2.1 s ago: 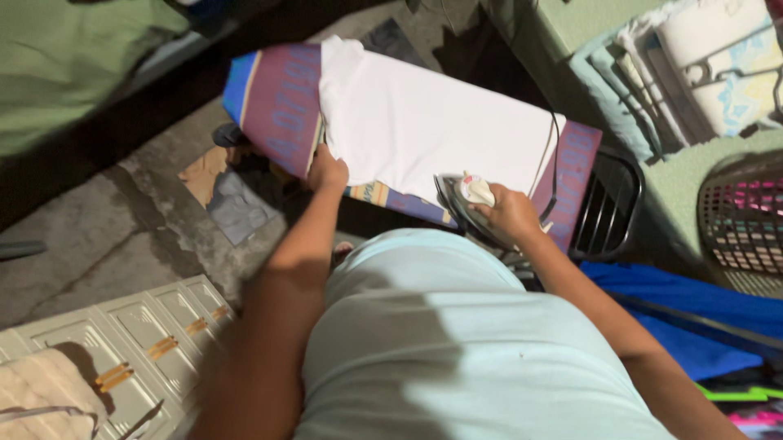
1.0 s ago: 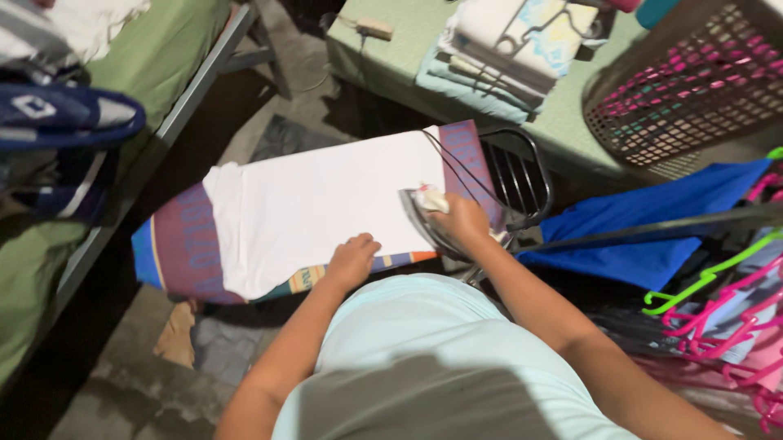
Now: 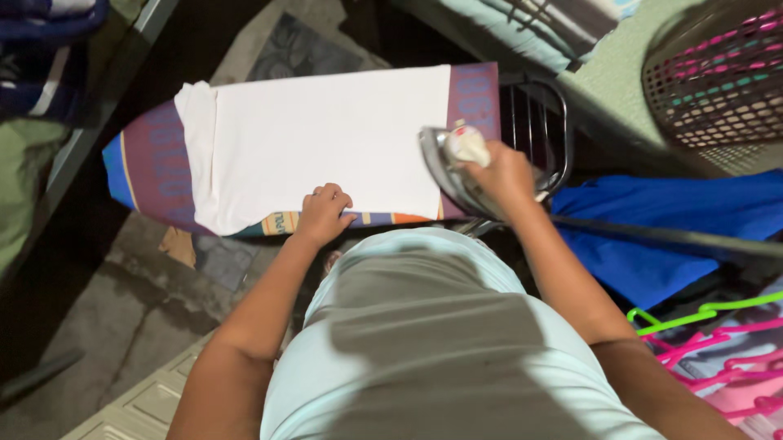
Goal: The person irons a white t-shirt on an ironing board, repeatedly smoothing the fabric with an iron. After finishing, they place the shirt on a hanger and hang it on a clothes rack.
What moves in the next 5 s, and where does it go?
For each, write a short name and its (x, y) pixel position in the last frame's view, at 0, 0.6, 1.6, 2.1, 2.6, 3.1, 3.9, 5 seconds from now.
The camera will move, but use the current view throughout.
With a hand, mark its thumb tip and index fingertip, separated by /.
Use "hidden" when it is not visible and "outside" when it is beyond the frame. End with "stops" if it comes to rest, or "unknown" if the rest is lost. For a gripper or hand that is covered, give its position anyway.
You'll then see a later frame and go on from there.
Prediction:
cream clothes iron: (465, 169) (428, 181) (490, 144) (540, 130) (538, 127) (542, 142) (519, 165) (519, 165)
white t-shirt: (318, 144) (331, 127) (331, 148) (315, 165) (322, 159) (323, 168) (322, 162) (285, 354)
left hand: (350, 218)/(348, 206) (346, 189)/(349, 189) (400, 190)/(401, 189) (448, 187)/(450, 183) (446, 185)/(447, 183) (391, 208)/(394, 193) (222, 223)/(228, 209) outside
right hand: (460, 164)/(477, 152) (427, 191)/(438, 180) (476, 143)/(491, 136) (514, 125)/(533, 122) (516, 122)/(533, 128) (501, 177)/(526, 153) (423, 198)/(415, 194) (594, 295)/(577, 287)

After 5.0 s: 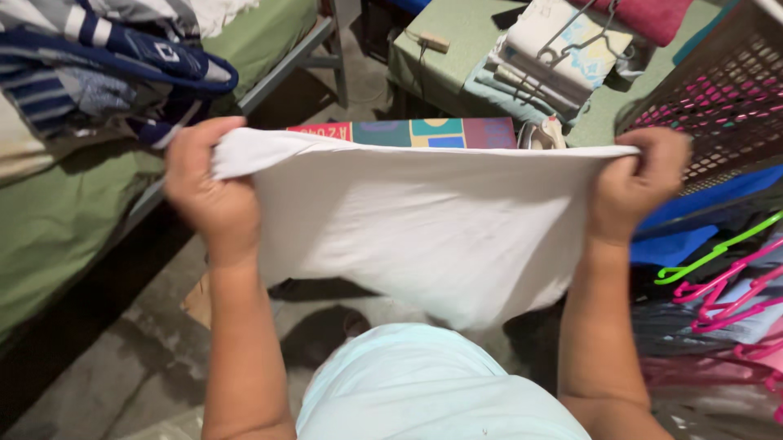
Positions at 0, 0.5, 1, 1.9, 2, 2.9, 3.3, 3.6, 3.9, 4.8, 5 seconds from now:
cream clothes iron: (542, 136) (542, 136) (542, 136) (542, 136) (542, 136) (542, 136) (542, 136) (542, 136) (542, 136) (567, 167) (516, 190)
white t-shirt: (422, 220) (407, 239) (412, 185) (414, 186) (410, 182) (411, 195) (412, 186) (406, 202) stops
left hand: (239, 138)/(237, 130) (291, 200)/(295, 186) (316, 130)/(320, 119) (300, 175)/(296, 177) (307, 191)/(298, 197) (292, 224)/(286, 229) (342, 182)/(339, 172) (427, 220)/(430, 196) (427, 214)/(429, 188) (416, 234)/(391, 199) (417, 232)/(392, 197)
right hand: (631, 162)/(622, 153) (551, 195)/(549, 195) (520, 137)/(521, 131) (443, 165)/(451, 146) (431, 160)/(432, 140) (331, 143)/(324, 132) (375, 191)/(370, 169) (466, 207)/(471, 184) (527, 185)/(543, 163) (552, 179)/(560, 169) (495, 210)/(502, 197)

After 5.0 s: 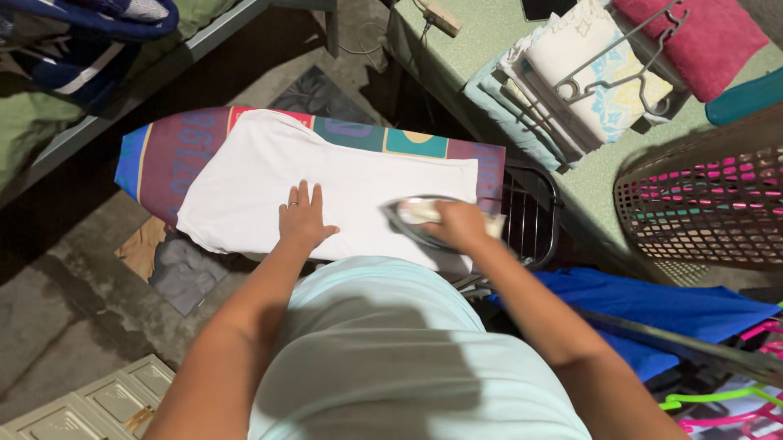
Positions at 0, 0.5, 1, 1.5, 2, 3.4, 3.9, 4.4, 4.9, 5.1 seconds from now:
cream clothes iron: (434, 222) (457, 178) (418, 176) (343, 170) (311, 165) (318, 170) (384, 221) (266, 229) (291, 238) (255, 230)
white t-shirt: (330, 196) (330, 196) (330, 196) (330, 196) (368, 210) (359, 200) (336, 193) (365, 187) stops
left hand: (337, 232)/(316, 185) (339, 232)/(319, 186) (337, 231)/(317, 184) (301, 214)/(274, 185) (251, 210)/(240, 209) (235, 215)/(236, 220) (230, 199)/(227, 201) (239, 185)/(238, 188) (239, 186)/(237, 188) (216, 185)/(217, 185)
right hand: (422, 228)/(435, 214) (449, 175)/(464, 166) (423, 187)/(435, 171) (348, 170)/(355, 155) (313, 162)/(328, 152) (315, 156)/(331, 142) (388, 212)/(404, 206) (272, 229)/(290, 217) (301, 239)/(316, 227) (264, 233)/(280, 220)

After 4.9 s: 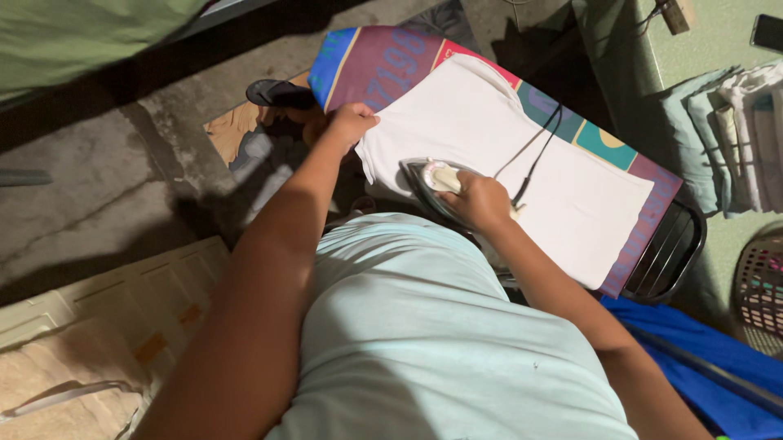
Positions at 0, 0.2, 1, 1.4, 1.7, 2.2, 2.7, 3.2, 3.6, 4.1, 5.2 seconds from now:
cream clothes iron: (447, 192) (413, 170) (469, 194) (433, 172) (449, 190) (424, 159) (457, 183) (554, 236) (482, 184) (596, 212) (642, 236)
white t-shirt: (502, 165) (501, 166) (504, 186) (509, 188) (503, 177) (489, 182) (471, 167) (443, 146) stops
left hand: (379, 119)/(375, 120) (361, 110)/(361, 111) (374, 156)/(366, 161) (379, 134)/(370, 137) (412, 106)/(398, 100) (403, 92)/(395, 91) (386, 95)/(382, 82) (411, 177)/(422, 134) (408, 169)/(418, 125) (452, 182)/(464, 165) (521, 213)/(527, 208)
right hand: (440, 195)/(457, 189) (406, 175)/(425, 168) (460, 188)/(474, 182) (426, 175)/(444, 169) (440, 196)/(459, 190) (416, 162)/(436, 159) (453, 179)/(471, 172) (560, 218)/(573, 222) (468, 179)/(488, 176) (603, 195)/(616, 202) (653, 218)/(662, 232)

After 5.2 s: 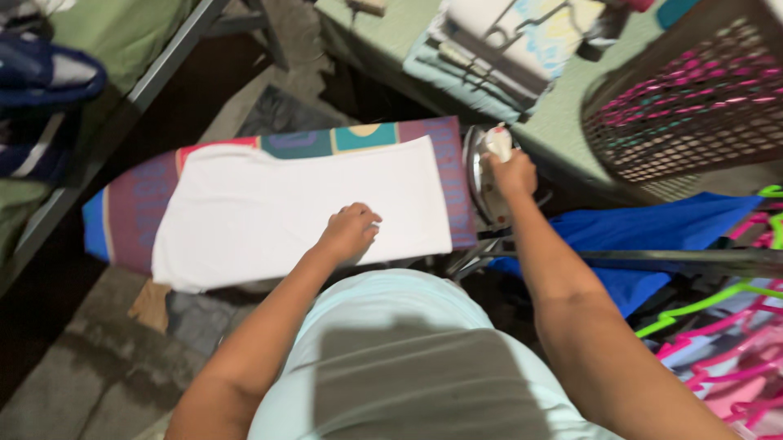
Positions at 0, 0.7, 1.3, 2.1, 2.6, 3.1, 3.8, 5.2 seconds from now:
cream clothes iron: (494, 175) (490, 140) (490, 140) (490, 140) (490, 140) (490, 140) (513, 171) (427, 187)
white t-shirt: (300, 210) (323, 184) (321, 166) (316, 156) (359, 188) (344, 192) (342, 210) (342, 210)
left hand: (374, 233)/(378, 223) (271, 176)/(256, 145) (245, 135)/(242, 124) (229, 87)/(210, 64) (225, 132)/(211, 133) (234, 141)/(217, 127) (411, 260)/(420, 225) (361, 247)/(325, 219)
right hand: (486, 157)/(505, 162) (406, 136)/(411, 127) (397, 111)/(399, 106) (370, 77)/(377, 42) (308, 174)/(313, 151) (357, 166)/(365, 147) (490, 166)/(509, 146) (405, 178)/(423, 168)

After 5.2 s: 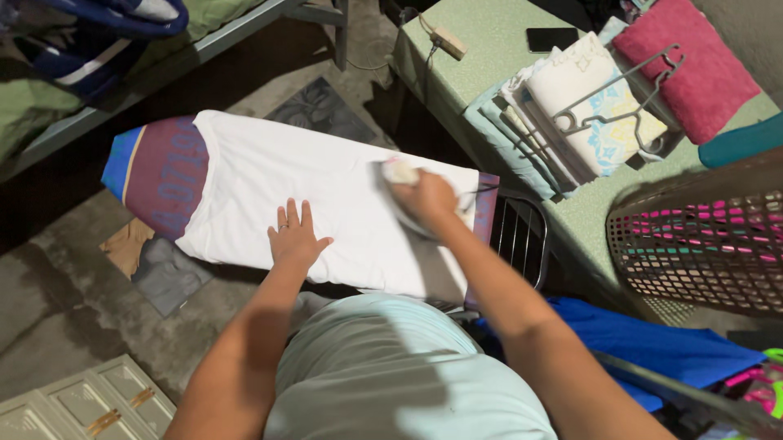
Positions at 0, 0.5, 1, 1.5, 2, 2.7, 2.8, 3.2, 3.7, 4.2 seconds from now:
cream clothes iron: (412, 199) (400, 206) (350, 185) (276, 157) (383, 186) (304, 222) (256, 225) (251, 219) (385, 199) (443, 187)
white t-shirt: (333, 205) (333, 205) (339, 212) (362, 216) (349, 203) (351, 196) (354, 195) (353, 194) (345, 179) (345, 179)
left hand: (331, 241)/(304, 202) (325, 236)/(305, 202) (250, 169)/(223, 166) (254, 170)/(253, 173) (239, 168)/(239, 174) (227, 200)/(225, 205) (226, 200)/(224, 204) (217, 196)/(215, 201) (317, 202)/(308, 168) (329, 220)/(315, 169)
right hand: (392, 184)/(413, 181) (410, 211)/(425, 196) (378, 204)/(391, 184) (310, 163)/(333, 150) (398, 165)/(420, 164) (336, 219)/(357, 201) (298, 222)/(323, 204) (291, 208)/(316, 193) (392, 180)/(416, 179) (430, 172)/(450, 169)

